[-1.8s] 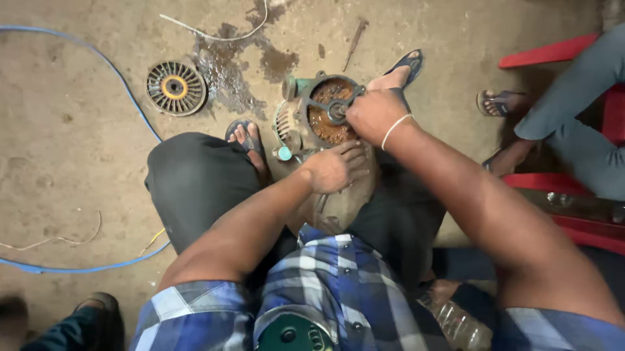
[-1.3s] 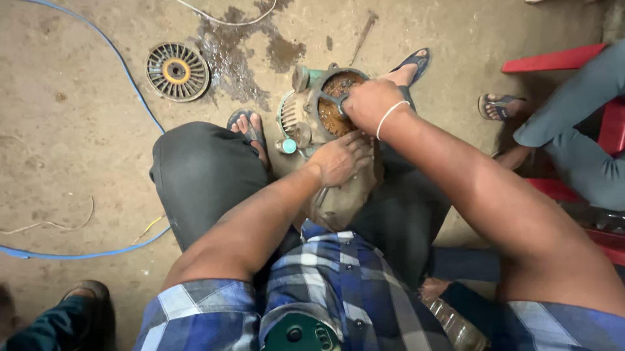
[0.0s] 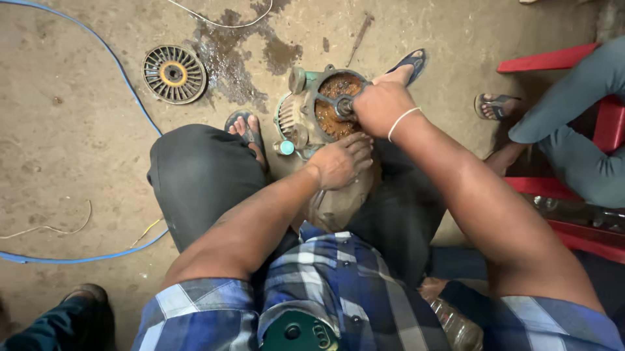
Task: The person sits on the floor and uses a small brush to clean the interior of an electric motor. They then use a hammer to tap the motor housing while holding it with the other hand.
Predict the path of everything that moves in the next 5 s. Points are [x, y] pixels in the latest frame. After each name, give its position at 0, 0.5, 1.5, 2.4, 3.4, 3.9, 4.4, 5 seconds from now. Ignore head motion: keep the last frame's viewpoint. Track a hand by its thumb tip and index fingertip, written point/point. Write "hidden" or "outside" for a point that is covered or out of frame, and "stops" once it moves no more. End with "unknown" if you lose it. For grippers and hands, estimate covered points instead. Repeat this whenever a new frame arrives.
small yellow-handled brush/scraper: hidden hidden hidden [364, 73] [378, 59] [384, 53] [384, 47] [384, 40]
left hand: [354, 180]/[368, 160] [356, 180]/[370, 159] [356, 182]/[370, 159] [358, 182]/[370, 160] [362, 186]/[373, 163] [360, 184]/[370, 161] [360, 186]/[370, 164] [366, 186]/[374, 163]
right hand: [365, 110]/[370, 109] [354, 91]/[363, 89] [352, 105]/[355, 105] [371, 73]/[379, 73] [345, 101]/[346, 97] [388, 63]/[398, 52] [356, 105]/[360, 95] [386, 50]/[404, 43]

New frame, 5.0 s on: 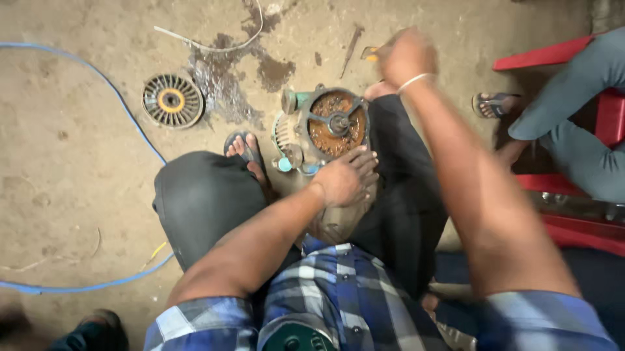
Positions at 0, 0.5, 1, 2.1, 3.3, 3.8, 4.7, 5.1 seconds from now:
small yellow-handled brush/scraper: [372, 54] [436, 70] [369, 104] [341, 118] [360, 176] [360, 169] [359, 158] [359, 154]
left hand: [365, 197]/[372, 174] [362, 199]/[369, 176] [364, 203]/[371, 179] [374, 206]/[383, 183] [365, 172]/[374, 150] [326, 117]/[333, 110] [258, 100]/[278, 98] [310, 195]/[306, 185]
right hand: [375, 64]/[392, 55] [424, 81]/[437, 64] [381, 106]/[378, 101] [348, 117]/[343, 110] [360, 177]/[355, 167] [361, 168]/[354, 161] [365, 160]/[368, 143] [361, 156]/[363, 145]

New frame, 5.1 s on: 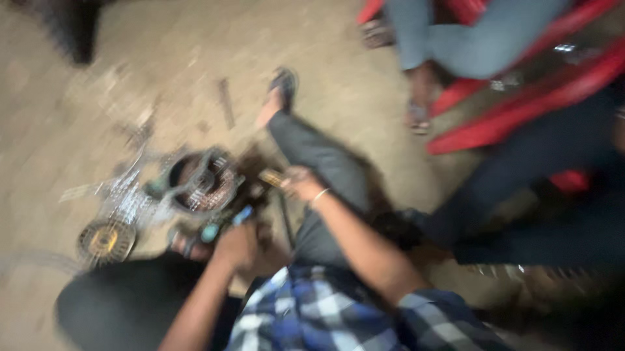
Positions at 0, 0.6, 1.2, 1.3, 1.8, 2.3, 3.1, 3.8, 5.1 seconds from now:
small yellow-handled brush/scraper: [276, 179] [265, 192] [292, 177] [300, 164] [216, 157] [213, 161] [224, 167] hidden [239, 166]
left hand: [254, 242]/[250, 234] [88, 149]/[90, 142] outside outside outside outside outside [272, 209]/[274, 183] [275, 220]/[278, 197]
right hand: [276, 180]/[277, 169] [265, 192]/[263, 181] [294, 179]/[292, 177] [298, 162]/[296, 161] [228, 153]/[226, 145] [228, 161]/[228, 159] [238, 163]/[235, 159] [230, 165]/[228, 160] [244, 165]/[245, 156]

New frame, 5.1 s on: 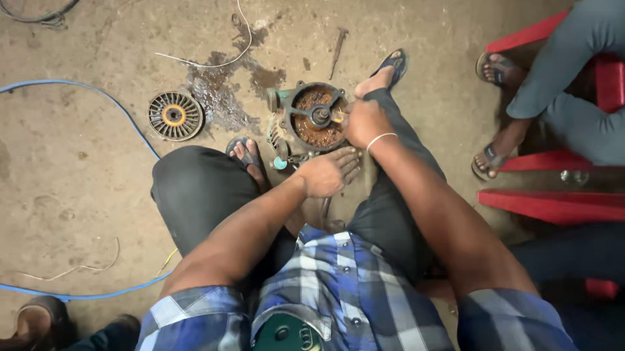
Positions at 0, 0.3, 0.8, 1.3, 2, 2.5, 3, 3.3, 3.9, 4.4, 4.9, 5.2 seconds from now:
small yellow-handled brush/scraper: [339, 118] [335, 116] [352, 126] [333, 136] [324, 134] [312, 134] [372, 166] [352, 178] [356, 180] [355, 182] [354, 142] [347, 138]
left hand: [343, 182]/[356, 165] [337, 177]/[347, 163] [335, 181]/[344, 170] [341, 189]/[348, 176] [334, 191]/[327, 186] [325, 188]/[319, 188] [327, 162]/[322, 153] [323, 171]/[315, 163] [324, 173]/[323, 168] [328, 174]/[324, 171] [305, 180]/[304, 180] [316, 183]/[306, 183]
right hand: [346, 120]/[348, 112] [345, 121]/[348, 119] [361, 123]/[362, 120] [332, 142]/[332, 129] [323, 142]/[320, 128] [319, 143]/[314, 129] [368, 171]/[375, 158] [350, 184]/[352, 170] [354, 186]/[356, 171] [355, 188]/[356, 172] [361, 150]/[354, 136] [349, 147]/[340, 133]

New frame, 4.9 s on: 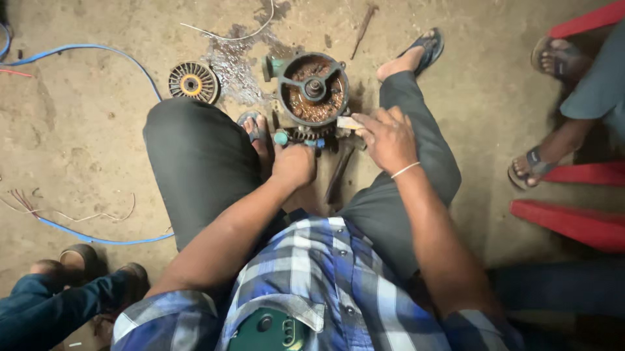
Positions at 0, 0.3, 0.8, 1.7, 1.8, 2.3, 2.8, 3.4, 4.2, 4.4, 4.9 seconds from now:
small yellow-handled brush/scraper: [353, 123] [347, 118] [337, 124] [373, 140] [363, 132] [366, 124] [376, 146] [360, 133] [363, 126] [362, 133] [356, 151]
left hand: [306, 161]/[306, 160] [318, 165]/[308, 164] [321, 168]/[313, 167] [314, 171]/[312, 169] [311, 169]/[308, 167] [307, 171]/[305, 171] [310, 173]/[305, 167] [305, 171]/[303, 168] [300, 168]/[294, 171] [298, 174]/[297, 173] [307, 175]/[307, 173]
right hand: [360, 132]/[354, 116] [348, 128]/[340, 113] [343, 132]/[335, 119] [370, 147]/[377, 131] [359, 143]/[365, 125] [362, 128]/[374, 119] [373, 135]/[375, 128] [365, 135]/[358, 129] [361, 134]/[362, 118] [364, 130]/[361, 129] [351, 154]/[352, 150]

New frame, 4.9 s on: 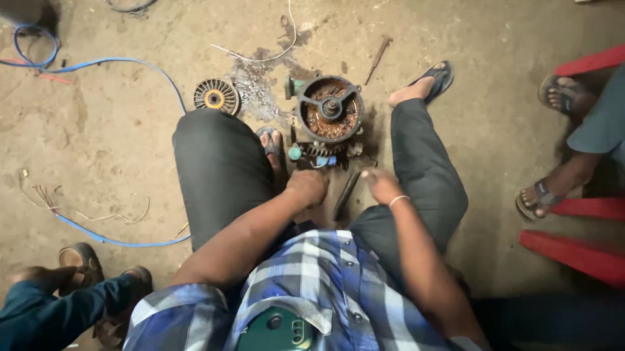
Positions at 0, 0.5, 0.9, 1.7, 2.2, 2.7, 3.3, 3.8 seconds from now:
small yellow-handled brush/scraper: [365, 171] [368, 162] [416, 155] [447, 166] [440, 160] [445, 159] [463, 174] [471, 172]
left hand: [317, 190]/[317, 188] [330, 201]/[327, 196] [240, 18]/outside [342, 101]/[342, 91] [350, 112]/[343, 107] outside outside outside
right hand: [361, 172]/[362, 169] [376, 168]/[374, 162] [411, 158]/[419, 147] [450, 174]/[448, 167] [445, 171]/[440, 163] [443, 170]/[444, 164] [462, 182]/[466, 179] [467, 181]/[478, 173]

